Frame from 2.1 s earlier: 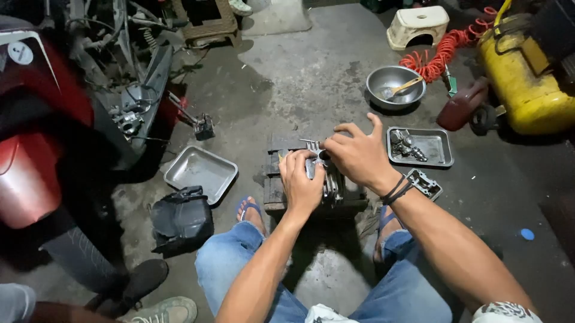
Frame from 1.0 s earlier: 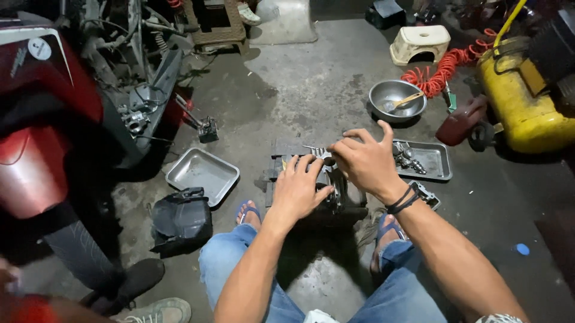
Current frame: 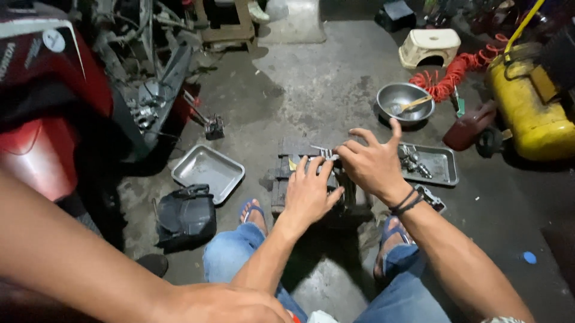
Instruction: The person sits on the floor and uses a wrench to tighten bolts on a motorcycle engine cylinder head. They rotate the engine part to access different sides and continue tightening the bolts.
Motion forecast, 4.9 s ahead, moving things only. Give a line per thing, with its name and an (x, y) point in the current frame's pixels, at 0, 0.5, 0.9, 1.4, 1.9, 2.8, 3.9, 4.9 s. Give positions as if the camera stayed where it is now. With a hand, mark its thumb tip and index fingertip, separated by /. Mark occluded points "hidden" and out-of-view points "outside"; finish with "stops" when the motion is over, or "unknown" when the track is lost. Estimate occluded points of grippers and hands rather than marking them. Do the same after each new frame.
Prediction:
right hand: (344, 150)/(341, 152) (344, 150)/(340, 145) (345, 151)/(341, 146) (342, 154)/(339, 145) (343, 152)/(337, 139) (343, 152)/(337, 140) (341, 153)/(335, 136) (339, 153)/(342, 153)

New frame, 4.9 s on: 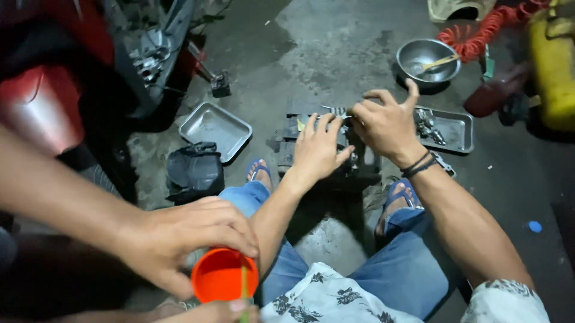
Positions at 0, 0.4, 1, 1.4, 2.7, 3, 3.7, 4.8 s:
left hand: (350, 150)/(338, 119) (348, 152)/(337, 120) (349, 154)/(338, 120) (349, 153)/(338, 120) (349, 155)/(337, 122) (349, 156)/(337, 123) (349, 155)/(338, 123) (341, 171)/(339, 125)

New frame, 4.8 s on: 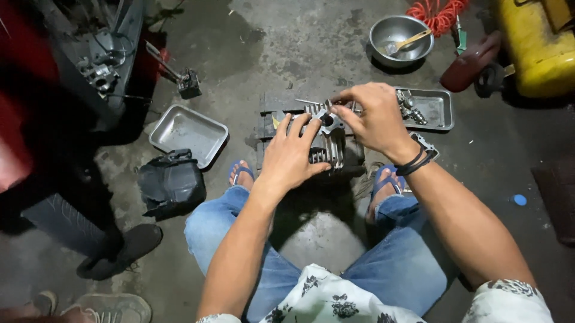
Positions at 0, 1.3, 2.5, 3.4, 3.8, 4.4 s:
finned metal cylinder head: (319, 139) (318, 140) (321, 140) (336, 137) (325, 140) (326, 125)
slim metal hand tool: (330, 104) (328, 110) (336, 118) (387, 91) (381, 96) (367, 94)
left hand: (324, 169)/(317, 121) (323, 168)/(311, 117) (327, 172)/(318, 123) (332, 155)/(323, 109) (309, 106)/(306, 92) (313, 107)/(305, 92)
right hand: (333, 109)/(339, 100) (330, 108)/(333, 106) (339, 118)/(339, 113) (385, 96)/(394, 81) (387, 89)/(398, 69) (387, 81)/(376, 80)

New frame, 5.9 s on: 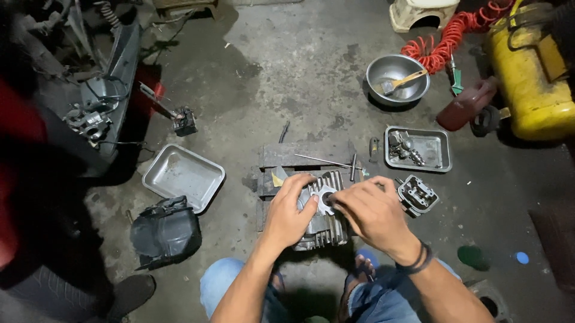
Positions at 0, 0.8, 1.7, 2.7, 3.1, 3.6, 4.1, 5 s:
left hand: (316, 199)/(315, 179) (317, 197)/(315, 177) (319, 198)/(317, 178) (316, 192)/(318, 175) (317, 190)/(317, 172) (318, 192)/(318, 173) (315, 189)/(313, 171) (337, 221)/(315, 180)
right hand: (334, 203)/(331, 195) (336, 200)/(328, 195) (336, 199)/(327, 196) (332, 195)/(328, 189) (341, 195)/(335, 189) (341, 197)/(334, 193) (338, 194)/(330, 190) (343, 196)/(341, 185)

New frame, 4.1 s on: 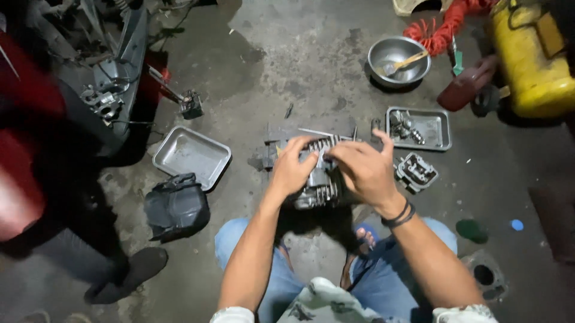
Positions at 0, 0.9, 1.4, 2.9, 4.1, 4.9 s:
finned metal cylinder head: (317, 175) (326, 173) stops
slim metal hand tool: (334, 156) (337, 155) hidden hidden (342, 145) (341, 145)
left hand: (316, 155)/(315, 140) (337, 185)/(316, 148) (339, 179)/(317, 147) stops
right hand: (337, 156)/(329, 151) (341, 159)/(340, 149) (339, 156)/(333, 150) (341, 150)/(339, 143) (349, 149)/(344, 140) (348, 146)/(343, 140)

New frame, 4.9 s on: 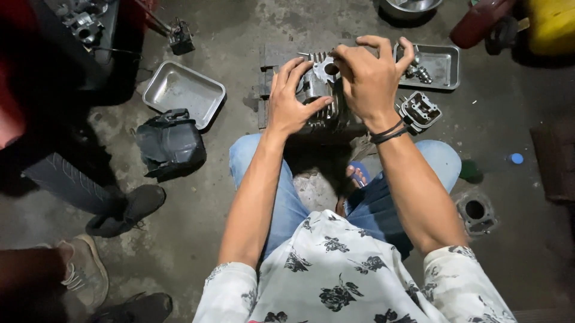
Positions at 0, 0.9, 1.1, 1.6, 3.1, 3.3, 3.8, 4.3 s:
slim metal hand tool: (334, 57) (330, 61) (329, 61) (330, 61) (332, 69) (332, 68) hidden hidden
right hand: (342, 60)/(336, 50) (338, 58)/(336, 56) (340, 59)/(333, 54) (340, 63)/(334, 57) (338, 64)/(334, 60) (338, 64)/(336, 58) (333, 68)/(332, 63) (332, 66)/(325, 62)

